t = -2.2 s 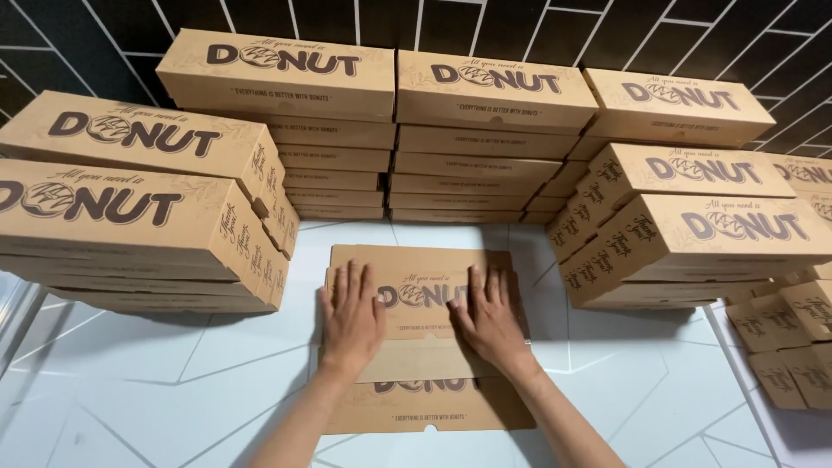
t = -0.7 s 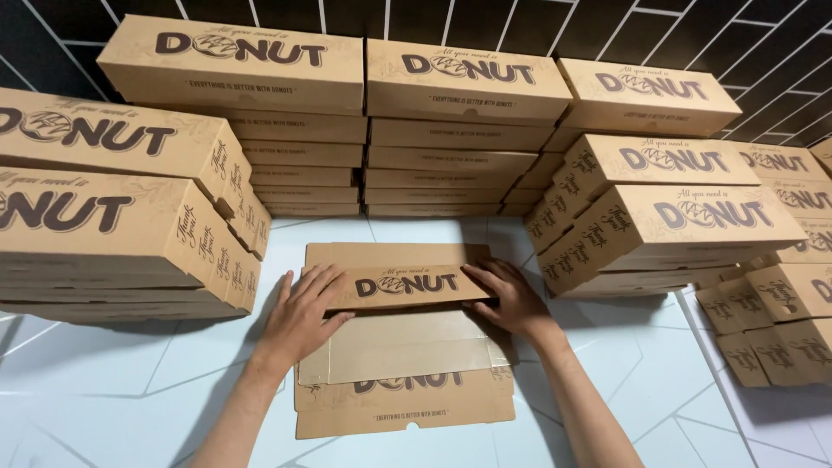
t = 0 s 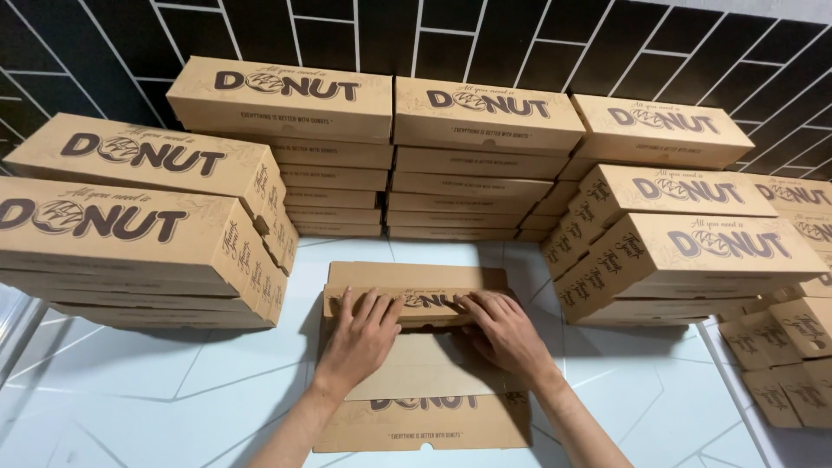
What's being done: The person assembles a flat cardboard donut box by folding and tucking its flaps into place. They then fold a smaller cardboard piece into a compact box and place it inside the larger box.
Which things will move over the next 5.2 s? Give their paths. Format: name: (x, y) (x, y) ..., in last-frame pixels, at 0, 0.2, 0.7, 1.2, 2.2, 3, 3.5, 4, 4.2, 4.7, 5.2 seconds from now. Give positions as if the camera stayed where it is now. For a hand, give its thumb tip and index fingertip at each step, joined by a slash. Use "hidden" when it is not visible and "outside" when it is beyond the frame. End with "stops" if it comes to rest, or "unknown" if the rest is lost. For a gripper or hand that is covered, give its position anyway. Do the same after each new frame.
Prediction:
flat brown cardboard donut box blank: (419, 334) (417, 336) (419, 334) (420, 333) (420, 330) (428, 320) stops
left hand: (399, 330)/(403, 298) (405, 339)/(409, 301) (421, 353)/(407, 327) (377, 323)/(371, 288) (432, 401)/(418, 373) (398, 371)/(433, 346) (435, 385)/(433, 340) (415, 401)/(404, 348) (421, 405)/(421, 359) (418, 412)/(411, 363) (366, 393)/(358, 361)
right hand: (472, 331)/(462, 296) (465, 345)/(450, 302) (446, 346)/(443, 318) (454, 326)/(463, 285) (463, 352)/(461, 326) (472, 361)/(465, 335) (431, 392)/(436, 342) (450, 385)/(467, 336) (449, 395)/(445, 348) (445, 403)/(437, 356) (482, 399)/(499, 346)

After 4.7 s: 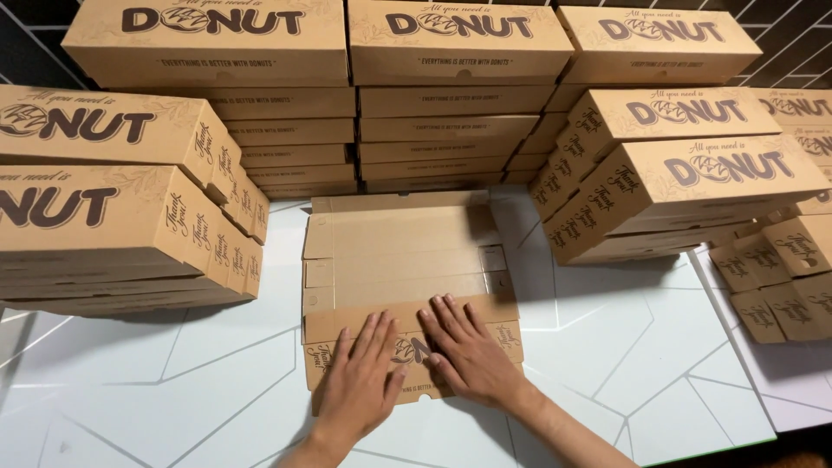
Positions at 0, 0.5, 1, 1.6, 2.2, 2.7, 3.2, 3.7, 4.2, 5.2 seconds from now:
left hand: (407, 367)/(395, 320) (353, 353)/(341, 322) (344, 382)/(336, 312) (332, 290)/(317, 284) (421, 320)/(414, 280) (390, 322)/(361, 282) (396, 328)/(368, 285) (383, 327)/(355, 288) (371, 323)/(341, 286) (370, 323)/(352, 289)
right hand: (432, 356)/(421, 311) (470, 347)/(485, 294) (497, 334)/(505, 321) (498, 278)/(505, 248) (423, 325)/(425, 278) (439, 315)/(455, 265) (441, 319)/(458, 269) (448, 320)/(470, 271) (452, 316)/(475, 269) (447, 324)/(457, 277)

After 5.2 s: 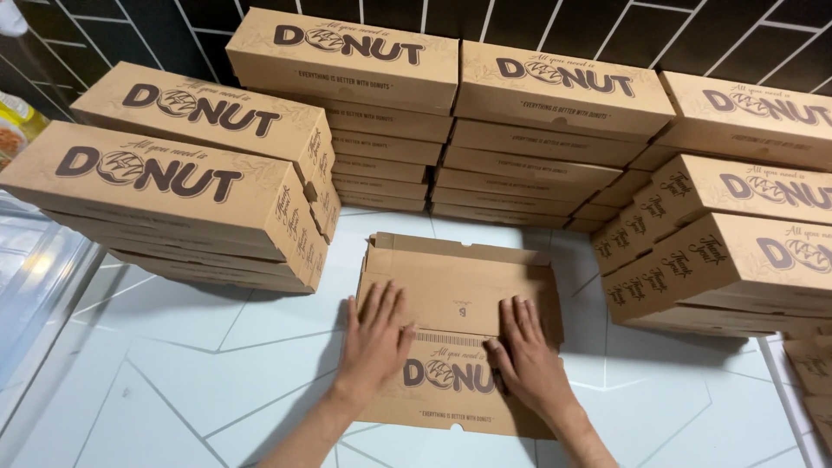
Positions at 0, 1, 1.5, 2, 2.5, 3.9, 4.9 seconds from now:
flat brown cardboard donut box blank: (459, 289) (463, 277) (456, 293) (455, 322) (453, 319) (451, 327) (443, 327)
left hand: (416, 324)/(404, 288) (361, 304)/(360, 296) (360, 297)/(368, 305) (398, 362)/(389, 345) (460, 424)/(459, 358) (515, 287)/(516, 262) (511, 287)/(516, 258)
right hand: (490, 341)/(506, 297) (575, 316)/(582, 311) (581, 350)/(562, 352) (569, 325)/(564, 336) (541, 284)/(555, 265) (524, 278)/(523, 254) (519, 276)/(517, 264)

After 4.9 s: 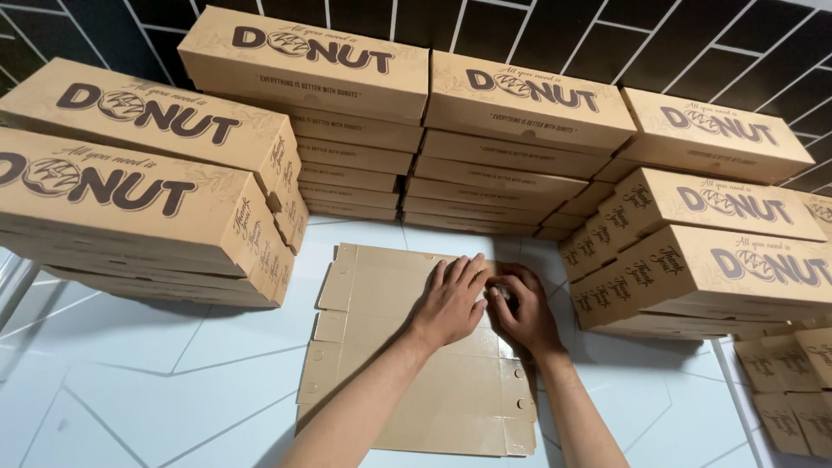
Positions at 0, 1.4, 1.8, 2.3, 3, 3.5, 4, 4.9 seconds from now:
flat brown cardboard donut box blank: (416, 344) (422, 325) (422, 326) (420, 328) (422, 329) (418, 328) (420, 326) (425, 327)
left hand: (484, 302)/(490, 272) (479, 299)/(476, 266) (477, 302)/(486, 280) (476, 301)/(484, 276) (475, 300)/(483, 286) (474, 300)/(483, 283) (477, 303)/(481, 300) (471, 297)/(475, 288)
right hand: (492, 291)/(491, 278) (521, 286)/(511, 263) (507, 286)/(494, 269) (519, 289)/(501, 267) (497, 303)/(486, 291) (501, 303)/(488, 312) (508, 301)/(497, 301) (535, 320)/(524, 311)

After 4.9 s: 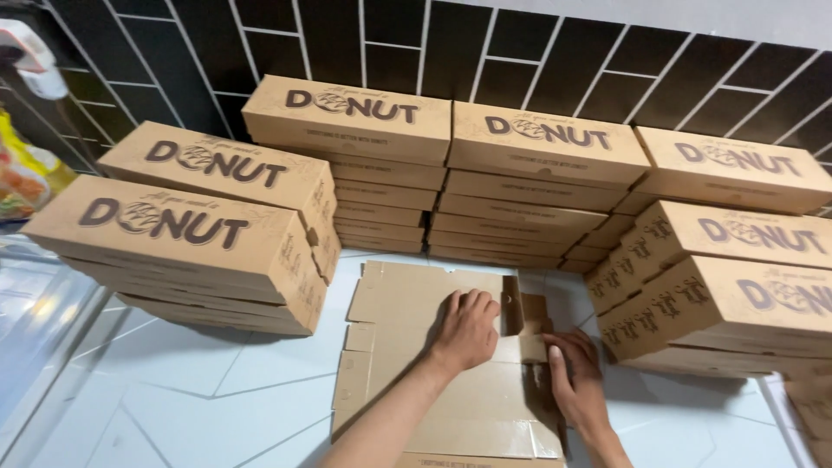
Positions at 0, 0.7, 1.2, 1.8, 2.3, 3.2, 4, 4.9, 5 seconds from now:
flat brown cardboard donut box blank: (445, 356) (442, 354) (437, 332) stops
left hand: (490, 327)/(494, 317) (458, 281)/(458, 271) (486, 306)/(497, 288) (502, 354)/(507, 327) (502, 350)/(500, 336) (503, 352)/(503, 339) (502, 352)/(501, 338) (500, 351)/(501, 339) (498, 352)/(507, 328)
right hand: (556, 351)/(545, 341) (516, 378)/(510, 345) (502, 365)/(508, 325) (516, 354)/(511, 329) (514, 356)/(511, 332) (518, 357)/(515, 348) (514, 359)/(509, 334) (516, 354)/(512, 330) (511, 359)/(507, 332)

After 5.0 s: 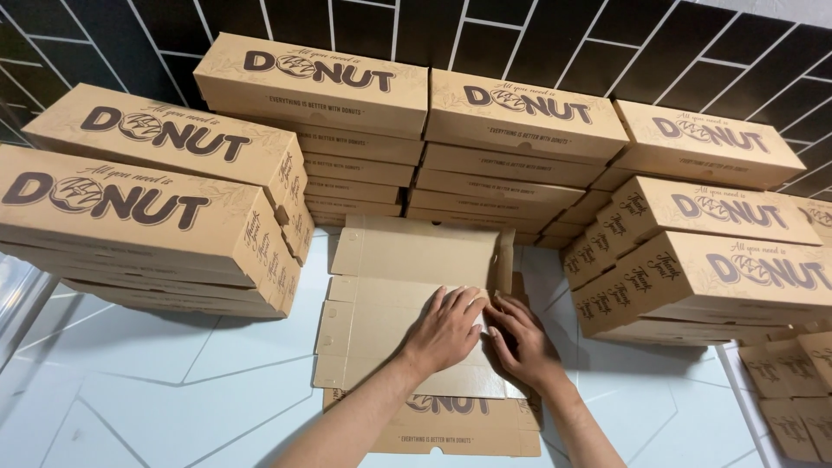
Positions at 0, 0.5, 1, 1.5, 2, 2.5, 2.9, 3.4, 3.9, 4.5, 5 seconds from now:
flat brown cardboard donut box blank: (419, 303) (420, 304) (423, 299) (420, 289) stops
left hand: (476, 325)/(486, 301) (477, 328)/(480, 313) (479, 330)/(478, 300) (472, 318)/(479, 292) (471, 319)/(468, 293) (459, 323)/(470, 291) (458, 324)/(473, 314) (457, 322)/(476, 311) (457, 323)/(473, 312) (458, 322)/(469, 316) (461, 316)/(466, 312)
right hand: (488, 331)/(486, 306) (498, 272)/(515, 255) (515, 267)/(516, 253) (499, 314)/(496, 290) (510, 312)/(523, 291) (482, 339)/(476, 316) (490, 328)/(483, 319) (492, 333)/(491, 344) (495, 331)/(489, 304) (497, 339)/(486, 345) (511, 338)/(508, 339)

